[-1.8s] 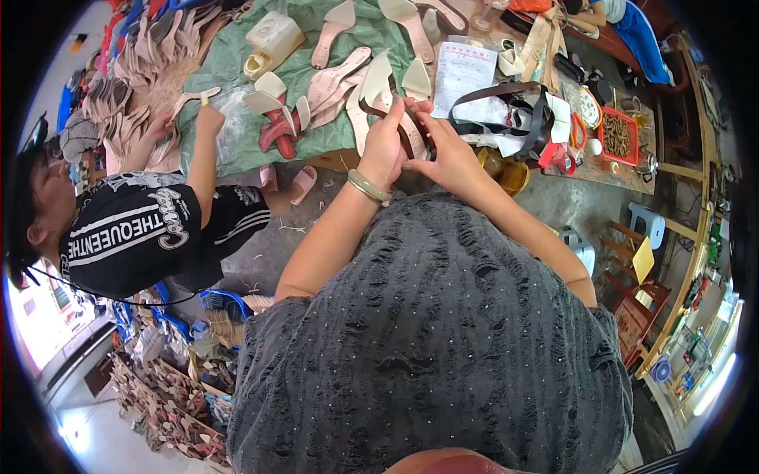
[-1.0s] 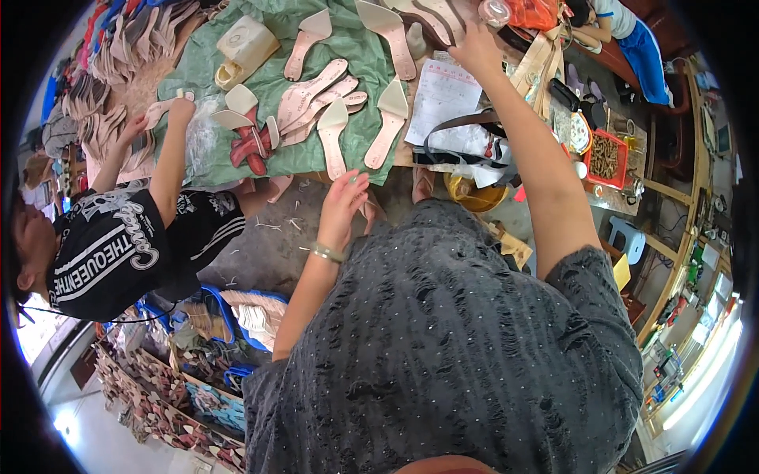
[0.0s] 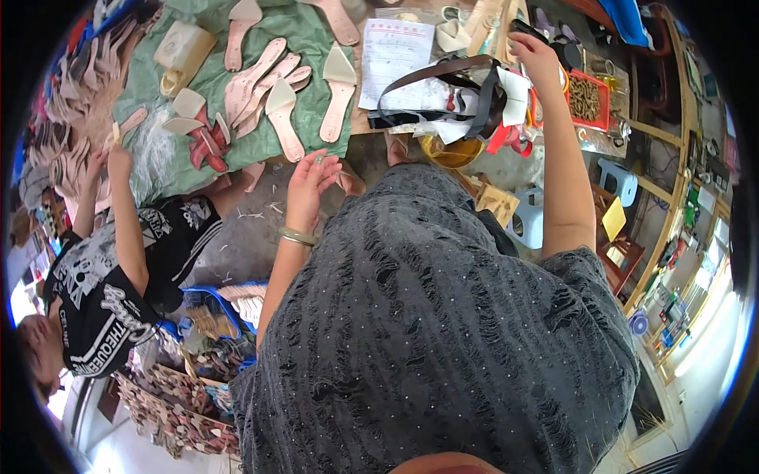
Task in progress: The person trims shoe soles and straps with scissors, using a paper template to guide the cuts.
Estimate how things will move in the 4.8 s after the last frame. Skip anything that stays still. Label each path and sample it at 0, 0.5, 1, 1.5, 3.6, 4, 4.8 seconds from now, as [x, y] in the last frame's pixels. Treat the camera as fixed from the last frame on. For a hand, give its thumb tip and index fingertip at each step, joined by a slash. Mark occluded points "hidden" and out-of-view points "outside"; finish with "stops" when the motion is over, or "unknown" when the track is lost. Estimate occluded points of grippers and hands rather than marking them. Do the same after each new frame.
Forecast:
long dark brown strip: [433, 71] [436, 71] [451, 69] [260, 155] [225, 288] [219, 285] [234, 281]
left hand: [319, 160]/[326, 152] [370, 128]/[364, 124] [379, 101]/[374, 100] [125, 285]/[106, 277] [241, 265]/[233, 257] [240, 263]/[235, 252] [260, 241]/[257, 229]
right hand: [514, 43]/[510, 36] [488, 72]/[485, 63] [517, 88]/[516, 76] [401, 115]/[374, 96] [353, 226]/[351, 222] [339, 253]/[336, 249] [404, 142]/[401, 142]

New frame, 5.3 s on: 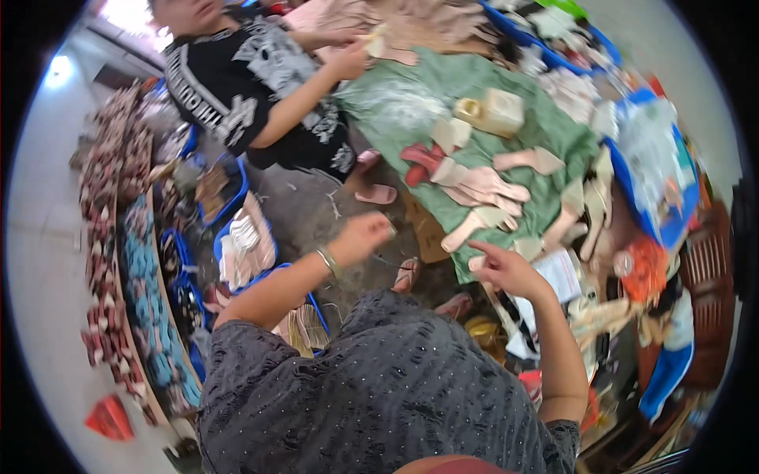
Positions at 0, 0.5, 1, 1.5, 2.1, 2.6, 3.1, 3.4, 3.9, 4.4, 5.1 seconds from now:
long dark brown strip: [389, 236] [376, 265] [430, 263] [449, 282] [458, 284] [473, 298] [482, 301] [472, 300] [467, 302] [493, 323] [505, 334]
left hand: [382, 227]/[381, 226] [370, 259]/[370, 258] [420, 270]/[421, 271] [441, 287]/[451, 268] [452, 299]/[465, 273] [460, 298]/[474, 282] [450, 293]/[456, 288] [429, 278]/[434, 276] [421, 278]/[429, 275] [458, 247]/[457, 223] [456, 239]/[453, 230]
right hand: [476, 274]/[466, 243] [422, 282]/[412, 272] [557, 220]/[563, 203] [464, 297]/[461, 286] [466, 292]/[462, 285] [485, 300]/[484, 292] [512, 317]/[512, 307] [517, 332]/[513, 325] [519, 339]/[516, 328] [509, 331]/[505, 323] [515, 341]/[513, 333]

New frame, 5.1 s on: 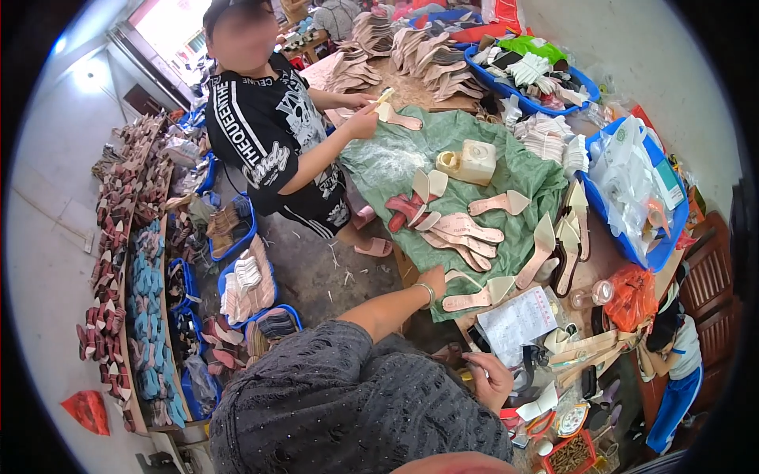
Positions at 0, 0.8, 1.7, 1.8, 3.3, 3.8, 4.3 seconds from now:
long dark brown strip: [463, 358] [423, 325] [325, 315] [324, 316] [345, 318] [343, 323] [435, 305]
pink insole with cream pointed toe: [457, 277] [398, 260] [233, 287] [232, 286] [256, 267] [245, 274] [365, 265]
left hand: [439, 281]/[438, 274] [410, 285]/[419, 270] [260, 277]/[284, 258] [261, 275]/[281, 258] [284, 250]/[287, 246] [279, 261]/[282, 255] [407, 264]/[416, 251]
right hand: [473, 366]/[470, 358] [424, 333]/[423, 326] [332, 325]/[330, 318] [330, 324]/[328, 317] [347, 326]/[348, 318] [346, 329]/[346, 322] [510, 269]/[510, 261]

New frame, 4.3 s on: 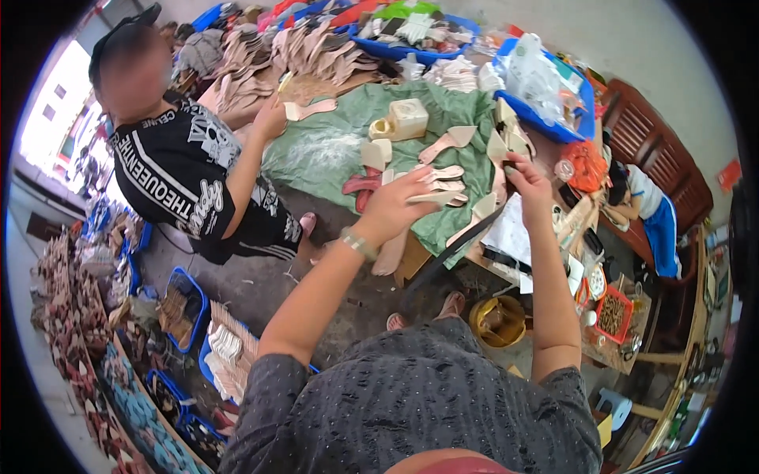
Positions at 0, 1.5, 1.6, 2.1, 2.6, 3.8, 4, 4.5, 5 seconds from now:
long dark brown strip: [463, 241] [346, 306] [347, 303] [536, 338] [558, 359] [490, 361] [496, 338] [567, 260] [506, 317]
pink insole with cream pointed toe: [406, 225] [303, 327] [304, 326] [472, 293] [502, 325] [345, 326] [362, 314] [459, 199] [337, 272]
left hand: [432, 211]/[430, 197] [301, 304]/[298, 298] [302, 303]/[298, 297] [504, 311]/[522, 298] [530, 336]/[538, 324] [376, 325]/[385, 323] [378, 303]/[389, 292] [491, 180]/[496, 180] [348, 242]/[351, 239]
right hand: [509, 175]/[504, 169] [352, 307]/[348, 306] [354, 304]/[350, 303] [576, 348]/[570, 350] [591, 380]/[584, 381] [505, 362]/[500, 362] [525, 343]/[516, 345] [587, 201]/[576, 199] [547, 291]/[542, 299]

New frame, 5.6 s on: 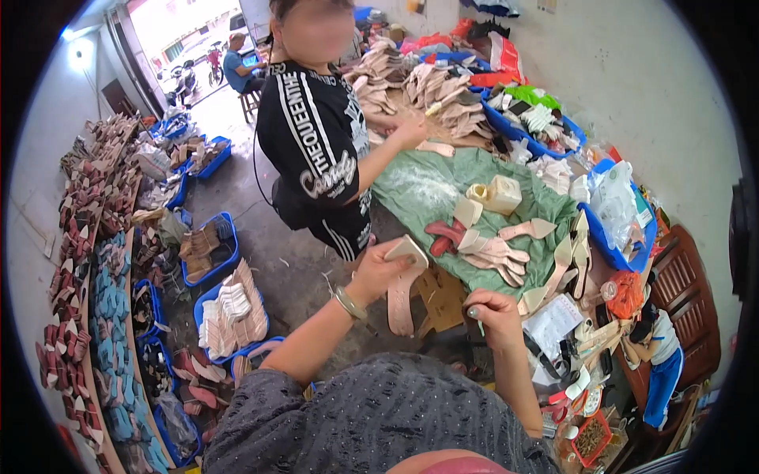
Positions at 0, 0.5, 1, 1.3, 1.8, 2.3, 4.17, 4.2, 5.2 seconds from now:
long dark brown strip: [478, 322] [515, 265] [575, 310] [595, 322] [582, 320] [548, 274] [522, 246] [522, 246] [527, 264]
pink insole with cream pointed toe: [402, 280] [459, 269] [558, 300] [581, 317] [580, 306] [533, 271] [520, 235] [519, 235] [530, 255]
left hand: [415, 260]/[420, 248] [462, 229]/[468, 225] [572, 263]/[572, 259] [596, 281]/[595, 273] [598, 287]/[597, 269] [537, 253]/[539, 252] [523, 217]/[524, 223] [524, 218]/[524, 223] [539, 244]/[536, 242]
right hand: [471, 311]/[468, 306] [522, 258]/[518, 249] [587, 288]/[584, 282] [605, 303]/[603, 298] [589, 295]/[591, 289] [554, 258]/[553, 250] [523, 255]/[515, 252] [522, 256]/[514, 253] [518, 274]/[514, 278]

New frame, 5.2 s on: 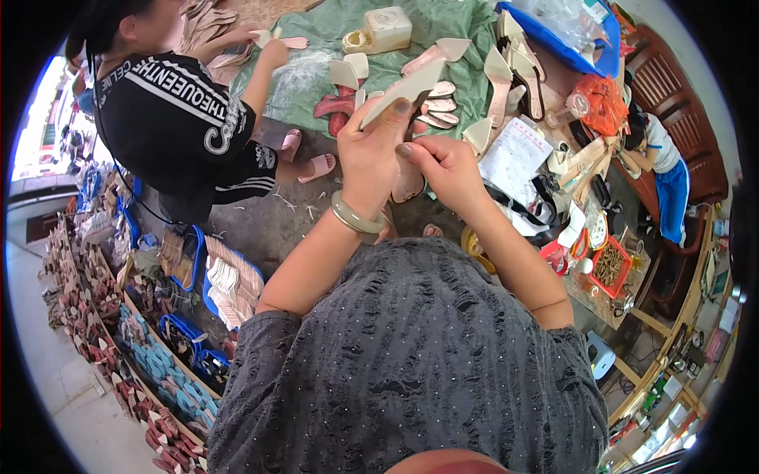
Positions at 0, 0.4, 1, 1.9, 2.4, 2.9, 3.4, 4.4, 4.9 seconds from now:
long dark brown strip: [410, 133] [463, 148] [460, 165] [380, 152] [391, 123] [447, 133] [497, 154] [441, 139] [394, 138]
pink insole with cream pointed toe: [403, 124] [451, 159] [454, 161] [358, 155] [368, 135] [431, 114] [470, 112] [390, 102] [345, 101]
left hand: [407, 104]/[412, 96] [450, 122]/[459, 121] [455, 130]/[465, 131] [359, 129]/[363, 125] [373, 101]/[374, 89] [419, 136]/[445, 115] [490, 121]/[500, 103] [420, 112]/[434, 84] [360, 101]/[395, 109]
right hand: [405, 151]/[409, 153] [452, 153]/[447, 176] [483, 141]/[473, 140] [378, 138]/[385, 152] [382, 124]/[383, 117] [450, 100]/[441, 93] [531, 168]/[525, 142] [483, 172]/[481, 160] [433, 180]/[433, 169]

